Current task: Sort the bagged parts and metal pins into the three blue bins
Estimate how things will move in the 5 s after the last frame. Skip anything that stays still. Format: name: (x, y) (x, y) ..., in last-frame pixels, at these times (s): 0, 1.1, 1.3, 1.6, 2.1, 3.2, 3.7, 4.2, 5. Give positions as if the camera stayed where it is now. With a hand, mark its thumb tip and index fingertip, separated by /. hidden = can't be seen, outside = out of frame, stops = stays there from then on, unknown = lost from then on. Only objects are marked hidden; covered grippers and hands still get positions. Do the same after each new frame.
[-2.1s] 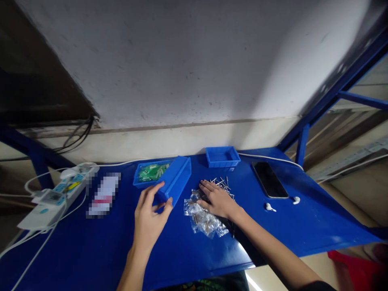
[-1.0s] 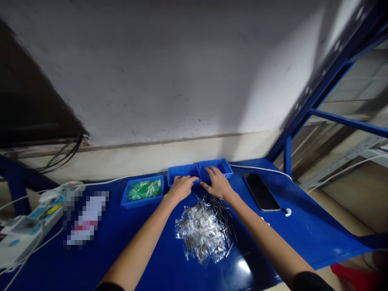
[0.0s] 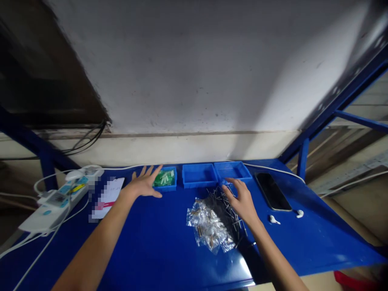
blue plastic bin: (162, 179) (144, 222) (146, 220) (145, 214) hidden (163, 218) (160, 217) (160, 214) (160, 187)
handful of green bagged parts: (165, 178) (139, 221) (140, 219) (152, 208) (233, 195) (216, 204) stops
handful of green bagged parts: hidden hidden hidden (142, 217) hidden (159, 222) (160, 214) (157, 219) (247, 198)
left hand: (161, 194)/(163, 167) (145, 249)/(135, 238) (145, 246)/(136, 234) (146, 238)/(132, 220) unknown
right hand: (225, 187)/(225, 180) (141, 241)/(149, 207) (141, 235)/(146, 209) (157, 213)/(156, 199) (232, 199)/(233, 190) (160, 239)/(160, 205) (164, 224)/(160, 209) (164, 225)/(154, 215) (243, 199)/(248, 195)

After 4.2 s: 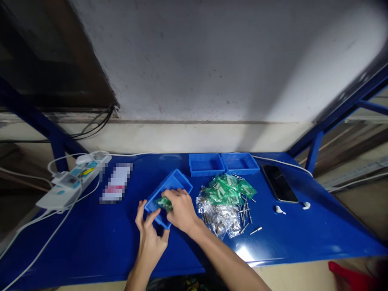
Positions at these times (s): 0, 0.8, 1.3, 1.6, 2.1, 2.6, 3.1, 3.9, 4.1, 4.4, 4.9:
blue plastic bin: (169, 197) (167, 174) (168, 168) (168, 168) (169, 164) (165, 166) stops
handful of green bagged parts: (166, 203) (254, 187) (242, 184) hidden hidden hidden hidden hidden hidden hidden hidden
pile of bagged parts and pins: (226, 206) (226, 206) (226, 206) (226, 206) (226, 206) (226, 206) (229, 204) (219, 207) (215, 205) (215, 207) (206, 208)
left hand: (167, 220)/(159, 210) (162, 187)/(160, 178) (173, 183)/(172, 174) (192, 173)/(188, 163) (192, 172)/(192, 159) (188, 176)/(188, 163) (209, 197)/(208, 181) (213, 209)/(212, 191) (207, 209)/(207, 191) (202, 212)/(210, 198) (203, 231)/(207, 215)
right hand: (172, 209)/(162, 199) (251, 188)/(255, 185) (238, 192)/(244, 177) (231, 177)/(241, 163) (214, 171)/(218, 157) (213, 175)/(215, 160) (252, 177)/(258, 168) (235, 193)/(237, 185) (231, 192)/(235, 185) (230, 192)/(234, 185) (222, 198)/(225, 191)

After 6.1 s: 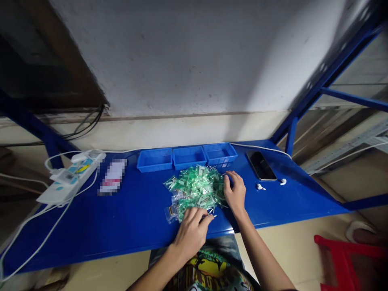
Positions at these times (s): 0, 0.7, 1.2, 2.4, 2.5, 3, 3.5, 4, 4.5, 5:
metal pin: hidden (210, 232) (207, 237) (210, 229) (212, 227) (208, 224) (203, 222) (209, 191) (212, 168) (215, 151)
clear bag of metal parts: hidden hidden hidden hidden hidden hidden hidden (174, 209) (180, 203) (189, 209)
left hand: (204, 221)/(213, 218) (189, 221)/(193, 215) (205, 224)/(207, 224) (202, 229)/(209, 221) (205, 234)/(212, 227) (198, 221)/(204, 226) (197, 222)/(202, 225) (176, 215)/(170, 202) (171, 207)/(175, 211) (176, 207)/(183, 203)
right hand: (227, 178)/(224, 174) (214, 221)/(213, 221) (215, 210)/(214, 216) (219, 227)/(214, 228) (217, 226)/(213, 232) (211, 228)/(206, 225) (208, 224)/(204, 222) (233, 174)/(242, 166) (185, 211)/(184, 212) (199, 210)/(192, 205)

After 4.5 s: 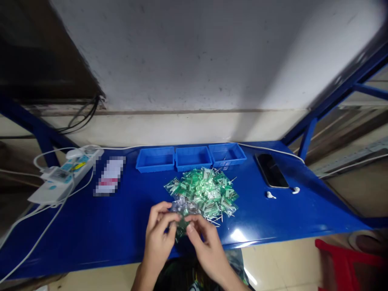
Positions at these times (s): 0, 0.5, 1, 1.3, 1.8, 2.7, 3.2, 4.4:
metal pin: (218, 171) (222, 152) stops
clear bag of metal parts: (182, 210) (192, 217) (189, 214) (266, 153) (195, 159) stops
green bag of parts: hidden hidden hidden (182, 222) (173, 210) (192, 204) (185, 214) (155, 161)
left hand: (173, 217)/(177, 221) (178, 219)/(186, 212) (184, 225)/(191, 226) (180, 227)/(176, 211) (168, 220)/(171, 222) (185, 217)/(188, 210) (180, 210)/(182, 201) (165, 188)/(163, 184)
right hand: (189, 224)/(187, 224) (204, 224)/(197, 219) (201, 208)/(196, 209) (281, 166)/(292, 158) (211, 203)/(208, 197) (199, 216)/(195, 205) (200, 226)/(189, 215) (222, 232)/(220, 228)

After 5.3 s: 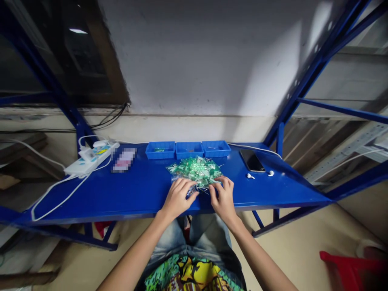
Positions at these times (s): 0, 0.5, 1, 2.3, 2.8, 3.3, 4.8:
metal pin: hidden (196, 186) (211, 143) hidden hidden hidden hidden
green bag of parts: hidden hidden hidden (185, 121) (172, 126) hidden hidden
left hand: (196, 191)/(197, 185) (191, 185)/(192, 190) (173, 166)/(172, 163) (180, 124)/(184, 125) (172, 124)/(171, 127) (172, 145)/(168, 147) (181, 130)/(182, 132)
right hand: (212, 187)/(210, 188) (201, 188)/(198, 188) (218, 146)/(221, 144) (189, 120)/(186, 121) (186, 129)/(177, 120) (205, 114)/(204, 109) (183, 121)/(181, 127)

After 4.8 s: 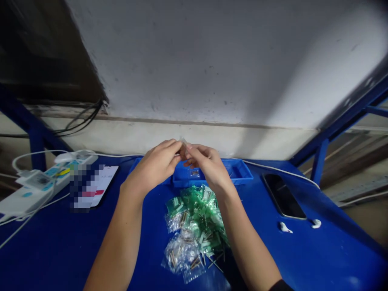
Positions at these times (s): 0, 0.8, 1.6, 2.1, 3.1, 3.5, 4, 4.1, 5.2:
clear bag of metal parts: (183, 148) (188, 150) (193, 178) (193, 178) hidden hidden hidden hidden hidden
clear bag of metal parts: hidden hidden (169, 260) (172, 221) (187, 184) (198, 178) (192, 175) stops
clear bag of metal parts: hidden hidden hidden (188, 275) (188, 275) (188, 275) (188, 273) (186, 262) outside
left hand: (181, 157)/(183, 158) (185, 151)/(194, 148) (169, 184)/(180, 169) (173, 185)/(180, 182) (180, 187)/(182, 184) (187, 200)/(195, 197) (189, 265)/(188, 246) (187, 251)/(190, 242) outside
right hand: (186, 145)/(182, 154) (195, 143)/(189, 149) (174, 265)/(159, 244) (178, 218)/(170, 217) (193, 196)/(185, 190) (206, 183)/(203, 182) (196, 185)/(197, 174) (192, 190)/(192, 180) (183, 200)/(184, 195)

